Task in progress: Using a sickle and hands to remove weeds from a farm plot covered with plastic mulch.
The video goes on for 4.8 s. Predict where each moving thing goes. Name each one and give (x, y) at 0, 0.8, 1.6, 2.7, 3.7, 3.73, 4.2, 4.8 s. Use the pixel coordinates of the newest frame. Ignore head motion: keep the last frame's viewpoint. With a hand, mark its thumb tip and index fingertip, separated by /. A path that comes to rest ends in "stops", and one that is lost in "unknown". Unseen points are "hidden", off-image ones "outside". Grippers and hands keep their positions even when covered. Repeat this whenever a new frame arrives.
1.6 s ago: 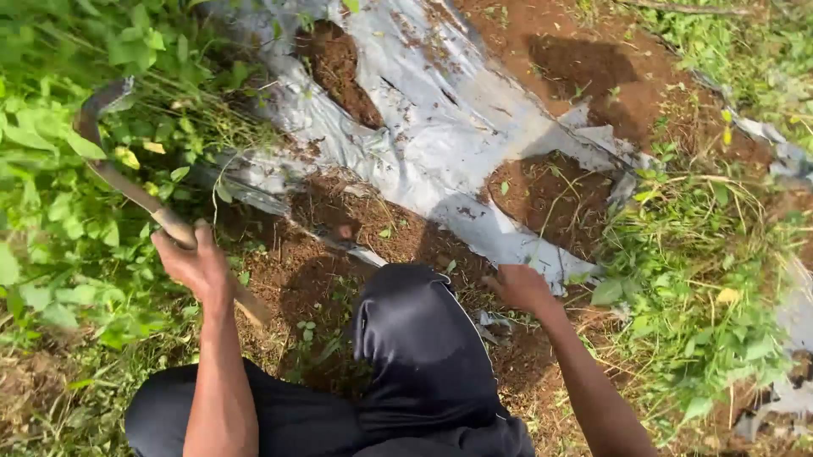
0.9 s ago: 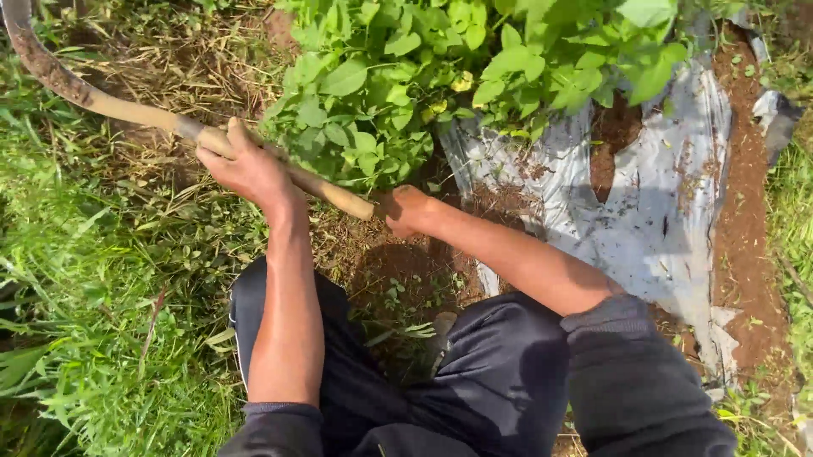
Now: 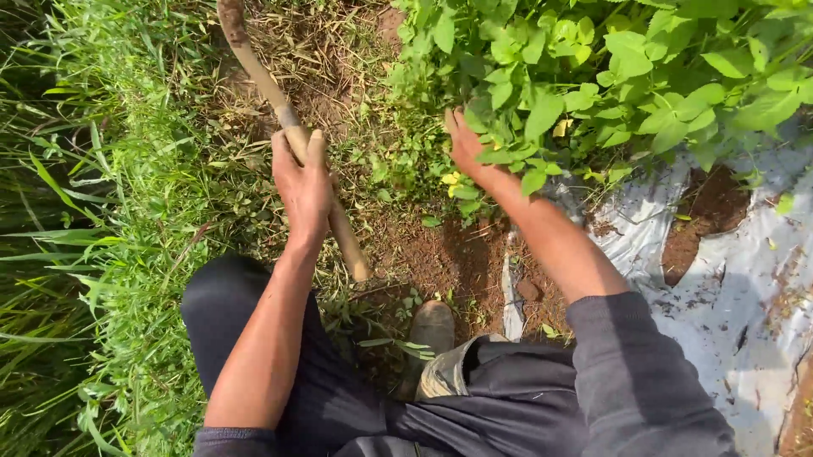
sickle with wooden handle: (286, 117) (400, 191) (395, 202) (377, 191) (407, 204) (407, 194) (403, 233) (362, 220)
bunch of leafy green weeds: (489, 133) (500, 116) (486, 119) (486, 126) (509, 146) (511, 140) (508, 153) (500, 130)
left hand: (320, 136)/(309, 135) (411, 204)/(409, 213) (409, 213)/(404, 224) (386, 205)/(388, 213) (416, 219)/(413, 227) (417, 222)/(414, 229) (422, 252)/(416, 259) (373, 233)/(373, 240)
right hand: (434, 135)/(450, 104) (469, 105)/(474, 109) (443, 139)/(427, 119) (419, 129)/(404, 108) (432, 142)/(433, 143) (431, 140)/(438, 137) (437, 131)/(443, 126) (436, 144)/(455, 116)

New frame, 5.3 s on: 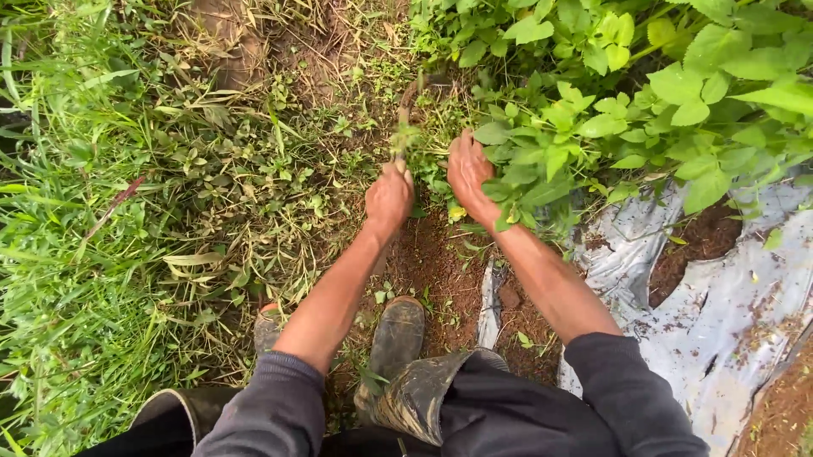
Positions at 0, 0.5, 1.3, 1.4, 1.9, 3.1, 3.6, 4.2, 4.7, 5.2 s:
sickle with wooden handle: (400, 159) (389, 200) (401, 176) (403, 175) (400, 209) (383, 242) (386, 241) (383, 237) (382, 249) (378, 247)
bunch of leafy green weeds: (521, 159) (522, 152) (520, 178) (519, 183) (514, 188) (511, 198) (502, 205) (501, 208) (500, 223) (492, 254)
left hand: (409, 172)/(405, 180) (396, 220)/(391, 228) (411, 191)/(409, 203) (413, 193)/(407, 200) (409, 233)/(397, 236) (393, 264)/(377, 265) (394, 264)/(380, 266) (385, 258)/(374, 260) (387, 271)/(371, 268) (377, 268)/(366, 271)
right hand: (456, 159)/(454, 144) (446, 169)/(461, 104) (439, 191)/(458, 176) (429, 178)/(460, 175) (459, 181)/(465, 182) (459, 208)/(461, 222) (455, 206)/(452, 211) (456, 217)/(465, 220) (456, 229)/(464, 238) (456, 274)/(457, 285)

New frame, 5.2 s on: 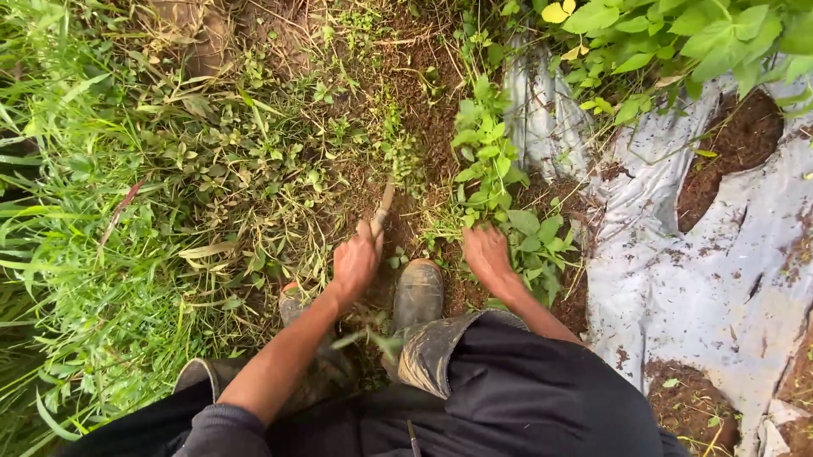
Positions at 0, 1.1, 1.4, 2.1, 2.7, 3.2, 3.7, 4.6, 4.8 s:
sickle with wooden handle: (380, 215) (358, 202) (371, 238) (376, 186) (374, 178) (381, 229) (331, 195) (223, 88) (308, 147)
bunch of leafy green weeds: (498, 203) (482, 199) (483, 201) (478, 208) (479, 202) (482, 197) (466, 154) (492, 173) (496, 178)
left hand: (382, 236)/(372, 240) (364, 220)/(357, 228) (381, 262)/(368, 266) (381, 203)/(375, 206) (380, 198)/(373, 205) (382, 253)/(374, 254) (340, 222)/(341, 221) (240, 133)/(214, 136) (317, 170)/(308, 181)
right hand: (462, 230)/(467, 240) (451, 251)/(450, 238) (448, 249)/(447, 237) (442, 255)/(447, 238) (442, 257)/(445, 237) (443, 228)/(446, 220) (412, 227)/(385, 187) (443, 198)/(446, 180) (445, 205)/(445, 175)

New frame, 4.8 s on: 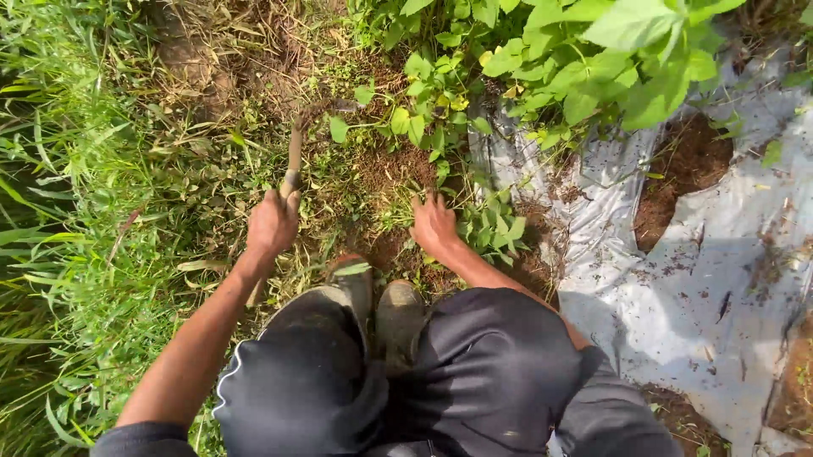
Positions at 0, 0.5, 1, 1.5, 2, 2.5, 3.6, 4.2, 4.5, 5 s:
sickle with wooden handle: (291, 178) (331, 174) (332, 198) (326, 149) (328, 151) (328, 197) (325, 183) (288, 183) (293, 199) (296, 205)
bunch of leafy green weeds: (464, 203) (465, 185) (486, 129) (478, 137) (481, 143) (479, 140) stops
left hand: (298, 197)/(291, 208) (340, 192)/(335, 195) (336, 215)/(329, 220) (330, 164)/(337, 180) (329, 171)/(326, 177) (331, 208)/(327, 215) (324, 198)/(322, 206) (298, 200)/(292, 203) (294, 219)/(290, 223) (300, 220)/(302, 221)
right hand: (417, 229)/(418, 201) (428, 221)/(414, 195) (464, 91)/(486, 98) (456, 95)/(482, 76) (464, 95)/(484, 113) (462, 94)/(481, 110) (460, 96)/(476, 114) (461, 96)/(478, 111) (459, 95)/(476, 112) (459, 89)/(479, 84)

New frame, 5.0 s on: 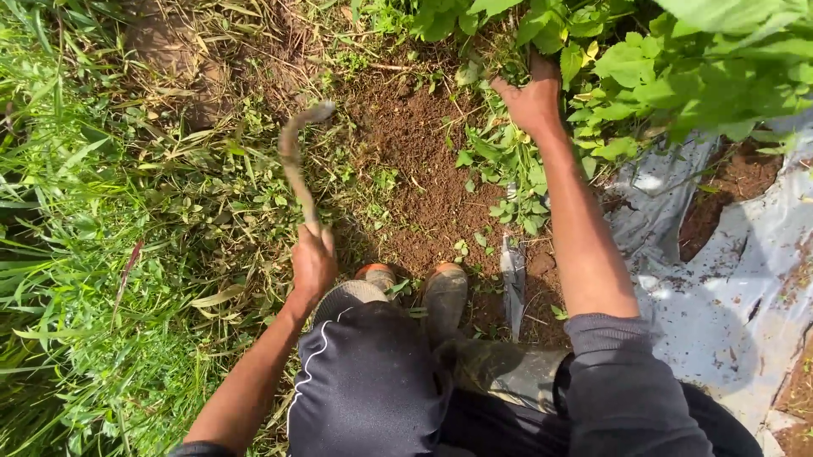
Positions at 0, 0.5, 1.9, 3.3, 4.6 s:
sickle with wooden handle: (311, 218) (335, 228) (294, 207) (293, 145) (308, 161)
left hand: (318, 236)/(319, 235) (333, 246)/(331, 254) (322, 231)/(317, 233) (312, 161)/(320, 168) (313, 177)/(318, 184)
right hand: (495, 89)/(517, 82) (496, 85)/(519, 108) (494, 85)/(516, 109) (491, 81)/(512, 107) (492, 87)/(509, 113)

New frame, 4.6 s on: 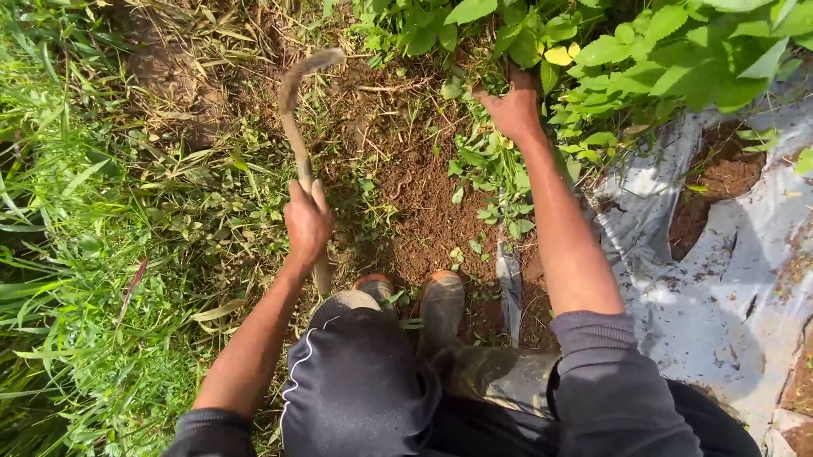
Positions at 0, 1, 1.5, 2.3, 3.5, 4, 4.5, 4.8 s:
sickle with wooden handle: (305, 171) (348, 168) (369, 195) (347, 193) (356, 200) (320, 179) (260, 185) (325, 215)
left hand: (311, 187)/(315, 193) (337, 178)/(340, 183) (368, 216)/(365, 218) (348, 210)/(346, 215) (354, 213)/(356, 223) (321, 204)/(318, 209) (285, 203)/(287, 207) (326, 234)/(322, 236)
right hand: (481, 93)/(498, 118) (488, 98)/(492, 107) (477, 91)/(493, 85) (478, 93)/(492, 116) (470, 92)/(498, 75) (474, 95)/(499, 81) (476, 95)/(492, 109) (476, 93)/(494, 107)

